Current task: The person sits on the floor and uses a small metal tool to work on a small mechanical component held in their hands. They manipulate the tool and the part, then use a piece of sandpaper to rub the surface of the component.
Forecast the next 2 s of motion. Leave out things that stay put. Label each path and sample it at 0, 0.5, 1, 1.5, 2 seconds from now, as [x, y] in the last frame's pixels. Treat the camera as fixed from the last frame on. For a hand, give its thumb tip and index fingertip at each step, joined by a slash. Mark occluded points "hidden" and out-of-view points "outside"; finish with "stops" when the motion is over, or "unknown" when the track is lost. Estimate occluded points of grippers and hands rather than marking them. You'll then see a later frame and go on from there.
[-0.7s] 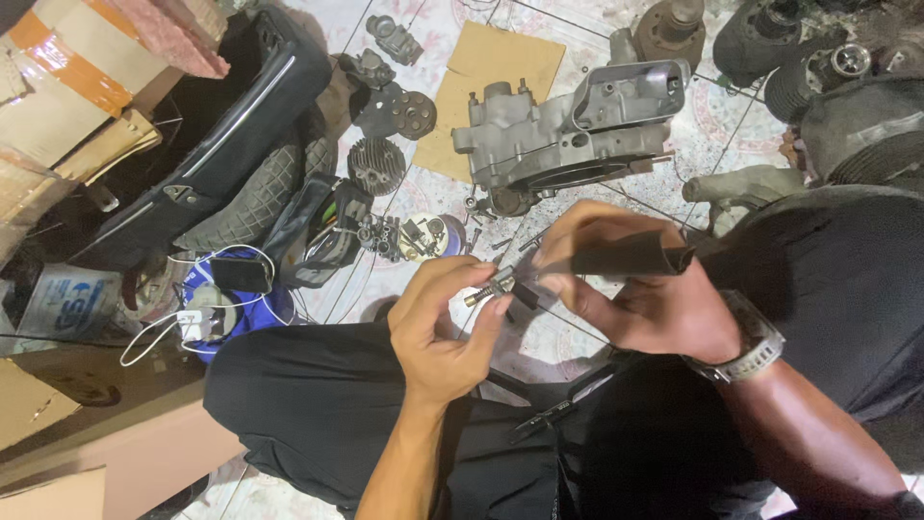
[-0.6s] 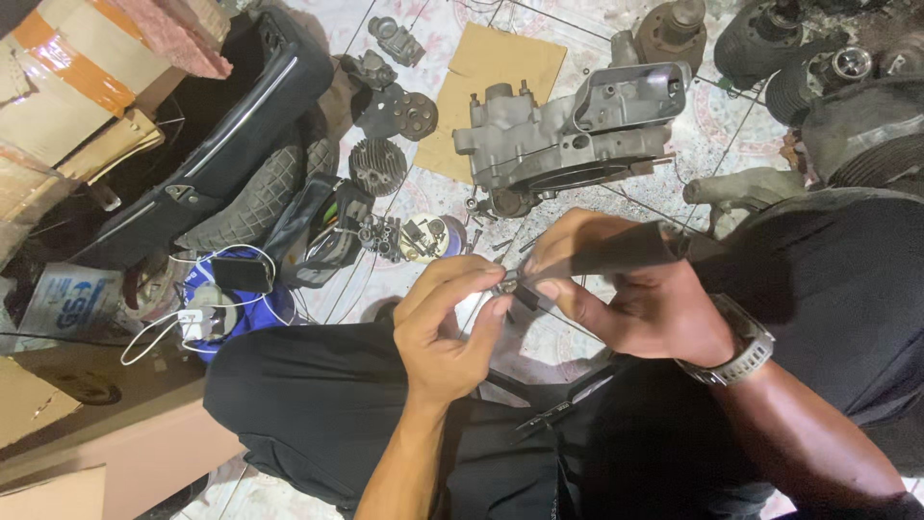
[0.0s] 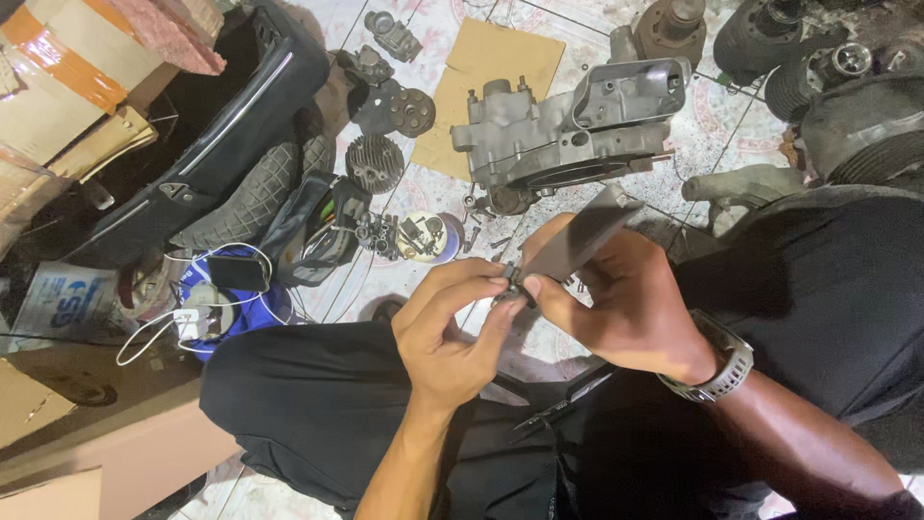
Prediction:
small metal mechanical component: [511, 283] [515, 279] [518, 281] [507, 277] [493, 275]
folded dark sandpaper strip: [580, 238] [572, 227] [635, 201] [601, 229] [598, 230]
left hand: [513, 294]/[501, 285] [514, 291]/[506, 283] [520, 297]/[506, 288] [511, 291]/[493, 283] [483, 277]/[483, 267]
right hand: [529, 280]/[533, 287] [528, 272]/[540, 279] [571, 220]/[566, 229] [543, 268]/[542, 265] [542, 270]/[541, 264]

